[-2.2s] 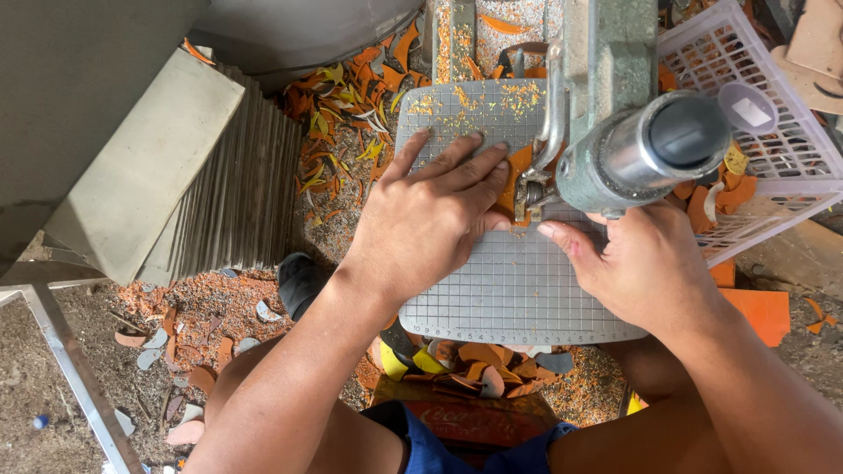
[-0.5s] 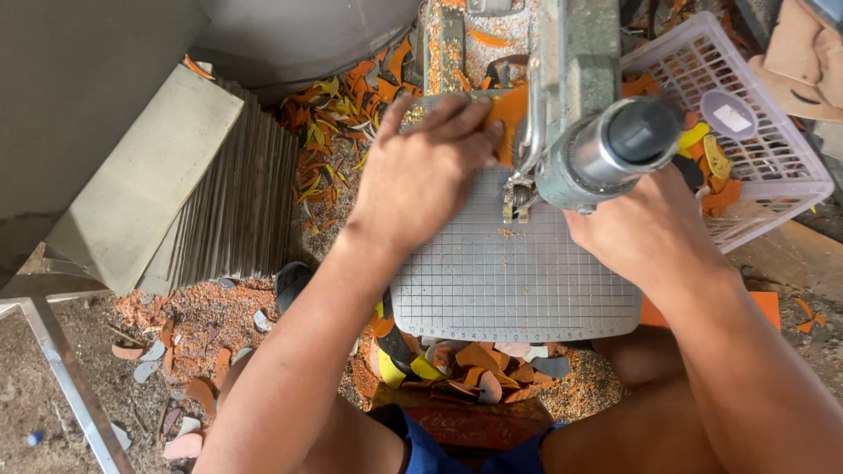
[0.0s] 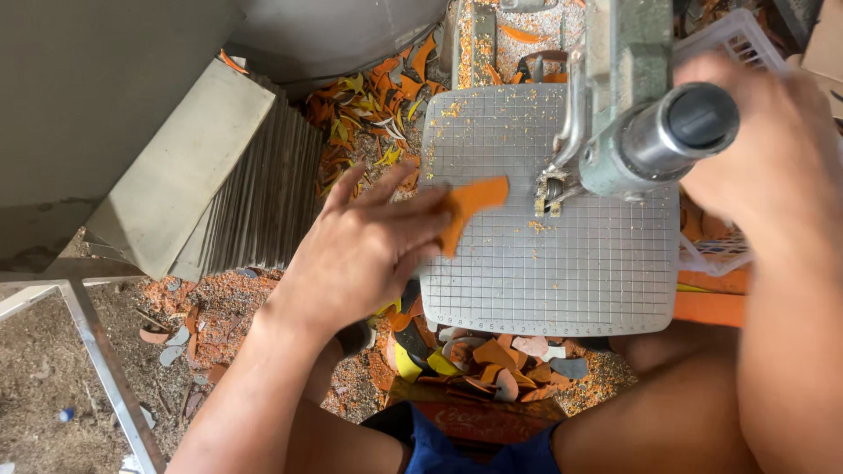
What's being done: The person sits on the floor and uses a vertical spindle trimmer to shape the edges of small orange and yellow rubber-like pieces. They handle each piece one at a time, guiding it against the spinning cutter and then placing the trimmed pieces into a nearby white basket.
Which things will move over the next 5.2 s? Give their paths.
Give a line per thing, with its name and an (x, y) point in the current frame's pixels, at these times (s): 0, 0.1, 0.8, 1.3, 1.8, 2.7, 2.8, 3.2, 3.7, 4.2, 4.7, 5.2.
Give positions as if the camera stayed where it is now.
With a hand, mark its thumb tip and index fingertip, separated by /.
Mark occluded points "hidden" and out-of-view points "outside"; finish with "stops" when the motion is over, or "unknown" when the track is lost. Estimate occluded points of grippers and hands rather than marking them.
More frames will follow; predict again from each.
orange rubber piece: (470, 207) (485, 257) hidden hidden hidden hidden hidden hidden hidden hidden hidden hidden
orange rubber piece: hidden hidden hidden hidden (519, 389) (537, 260) (539, 259) (542, 254) (542, 253) (542, 250) (540, 246) (536, 240)
left hand: (431, 261)/(445, 224) (439, 290)/(464, 268) (438, 292)/(430, 278) (398, 295)/(392, 281) (429, 297)/(432, 276) (504, 292)/(509, 255) (510, 289)/(514, 252) (503, 278)/(518, 242) (508, 276)/(518, 242) (501, 269)/(515, 238) (506, 265)/(513, 229) (506, 252)/(513, 215)
right hand: (667, 130)/(678, 105) (602, 266)/(622, 253) (636, 308)/(629, 290) (487, 360)/(491, 346) (537, 361)/(519, 337) (567, 320)/(566, 274) (572, 316)/(566, 269) (583, 317)/(566, 266) (584, 313)/(566, 264) (587, 312)/(566, 256) (567, 307)/(555, 255) (555, 298)/(548, 252)

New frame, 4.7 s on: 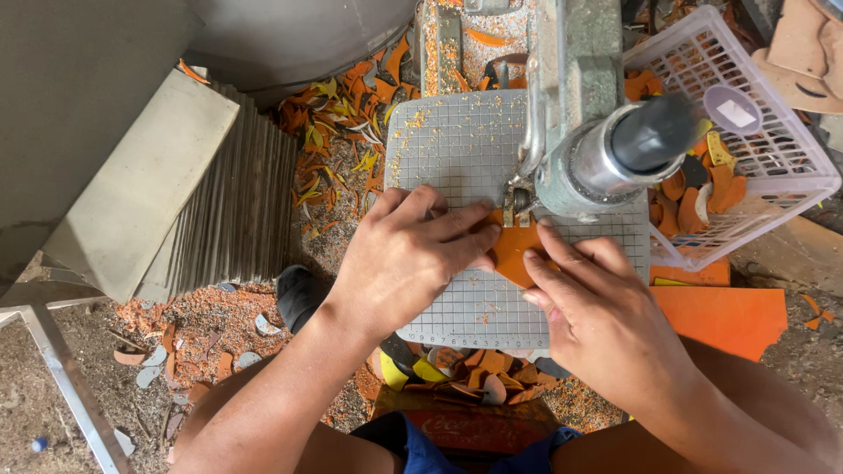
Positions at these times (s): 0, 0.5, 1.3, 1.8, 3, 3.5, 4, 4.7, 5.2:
orange rubber piece: (516, 248) (512, 242) (506, 228) (500, 231) (502, 211) (504, 203) (507, 193) (513, 182) (513, 177)
left hand: (483, 269)/(488, 231) (482, 255)/(487, 217) (470, 229)/(483, 196) (500, 304)/(466, 249) (517, 267)/(483, 220) (507, 263)/(483, 214) (501, 253)/(484, 201) (491, 245)/(494, 185) (491, 240)/(495, 179)
right hand: (548, 307)/(534, 255) (536, 299)/(525, 253) (517, 279)/(519, 254) (549, 269)/(560, 220) (551, 246)/(554, 211) (537, 244)/(548, 219) (554, 232)/(545, 212) (552, 236)/(549, 224) (556, 229)/(552, 216)

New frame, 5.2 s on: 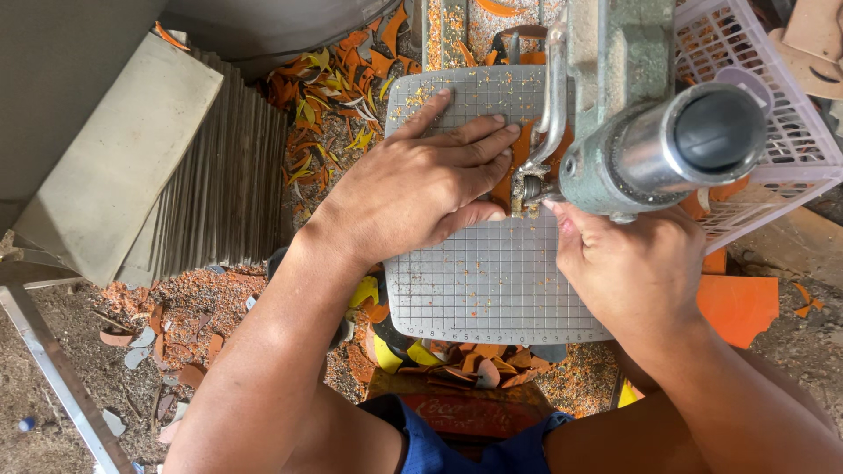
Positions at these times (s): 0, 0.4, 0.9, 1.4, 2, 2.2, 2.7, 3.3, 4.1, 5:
orange rubber piece: (520, 158) (533, 128) (582, 109) (571, 109) (676, 202) (662, 210) (735, 113) hidden hidden hidden
orange rubber piece: hidden hidden hidden hidden hidden hidden hidden hidden (538, 267) (527, 243)
left hand: (496, 225)/(501, 159) (497, 166)/(507, 132) (442, 160)/(475, 125) (427, 180)/(439, 140) (397, 191)/(404, 152) (395, 191)/(402, 156) (395, 199)/(403, 157) (335, 236)/(336, 193) (462, 304)/(458, 280) (497, 294)/(493, 250)
right hand: (562, 214)/(559, 200) (569, 199)/(565, 172) (606, 182)/(625, 173) (575, 129)/(574, 96) (694, 207)/(704, 175) (688, 220)/(693, 188) (740, 185)/(751, 163) (453, 308)/(455, 289) (553, 255)/(552, 221) (566, 270)/(557, 246)

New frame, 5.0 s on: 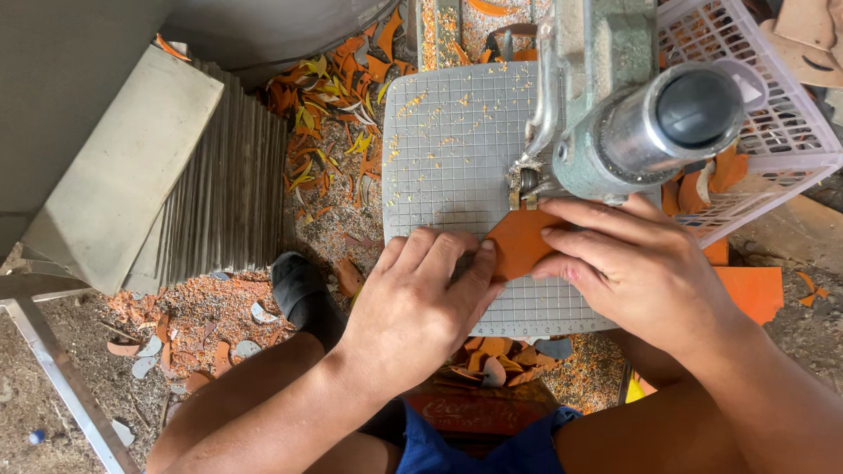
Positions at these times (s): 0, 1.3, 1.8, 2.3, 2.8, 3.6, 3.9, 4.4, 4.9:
orange rubber piece: (522, 241) (522, 237) (527, 228) (530, 220) (532, 215) (522, 215) (522, 208) (520, 195) (517, 180)
left hand: (493, 294)/(487, 250) (494, 291)/(493, 250) (509, 280)/(502, 244) (518, 269)/(507, 243) (528, 260)/(506, 236) (475, 265)/(485, 211) (484, 264)/(491, 209) (483, 254)/(490, 201) (485, 250)/(490, 194)
right hand: (563, 267)/(552, 244) (570, 247)/(556, 232) (572, 232)/(563, 215) (569, 214)/(570, 197) (562, 202)/(568, 179) (506, 263)/(545, 233) (513, 261)/(546, 236) (517, 254)/(545, 224) (526, 243)/(568, 226)

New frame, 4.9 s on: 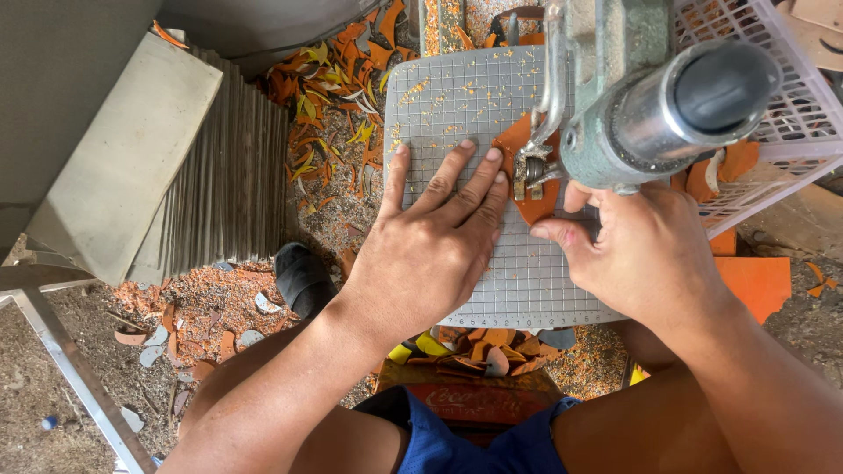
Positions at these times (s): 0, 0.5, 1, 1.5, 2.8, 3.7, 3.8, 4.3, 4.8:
orange rubber piece: (527, 166) (519, 154) (511, 143) (506, 136) hidden hidden hidden hidden hidden
orange rubber piece: hidden hidden hidden hidden hidden hidden hidden (509, 353) (518, 271)
left hand: (493, 236)/(499, 180) (492, 229)/(495, 172) (491, 224)/(491, 169) (493, 224)/(491, 164) (336, 153)/(321, 149) (339, 201)/(318, 200) (341, 202)/(320, 201) (363, 199)/(342, 189) (448, 265)/(438, 233)
right hand: (535, 231)/(578, 213) (546, 220)/(578, 199) (549, 204)/(567, 165) (568, 189)/(567, 162) (619, 235)/(615, 215) (495, 327)/(493, 320) (485, 327)/(488, 318) (553, 375)/(518, 326) (565, 291)/(552, 256)

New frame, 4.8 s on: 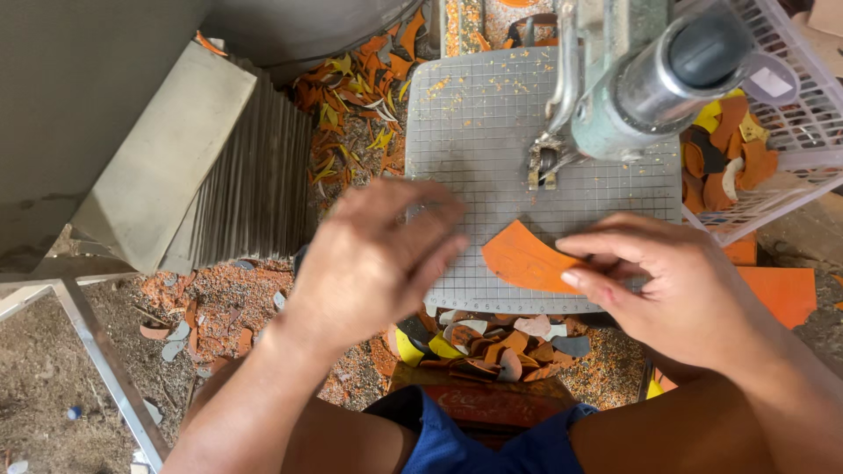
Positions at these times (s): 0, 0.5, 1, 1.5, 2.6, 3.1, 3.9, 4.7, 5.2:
orange rubber piece: (529, 259) (543, 228) (542, 227) (543, 221) (547, 218) (545, 213) (537, 202) (535, 200) (535, 195)
left hand: (462, 245)/(454, 213) (516, 259)/(514, 215) (528, 259)/(518, 212) (521, 250)/(522, 204) (521, 242)/(519, 202) (518, 231)/(516, 191) (504, 211)/(515, 174) (560, 268)/(500, 200) (570, 244)/(502, 207)
right hand: (576, 281)/(564, 246) (577, 287)/(575, 243) (575, 283)/(575, 244) (572, 274)/(573, 240) (564, 267)/(572, 236) (560, 258)/(568, 227) (546, 246)/(558, 218) (572, 248)/(616, 131) (568, 243)/(586, 166)

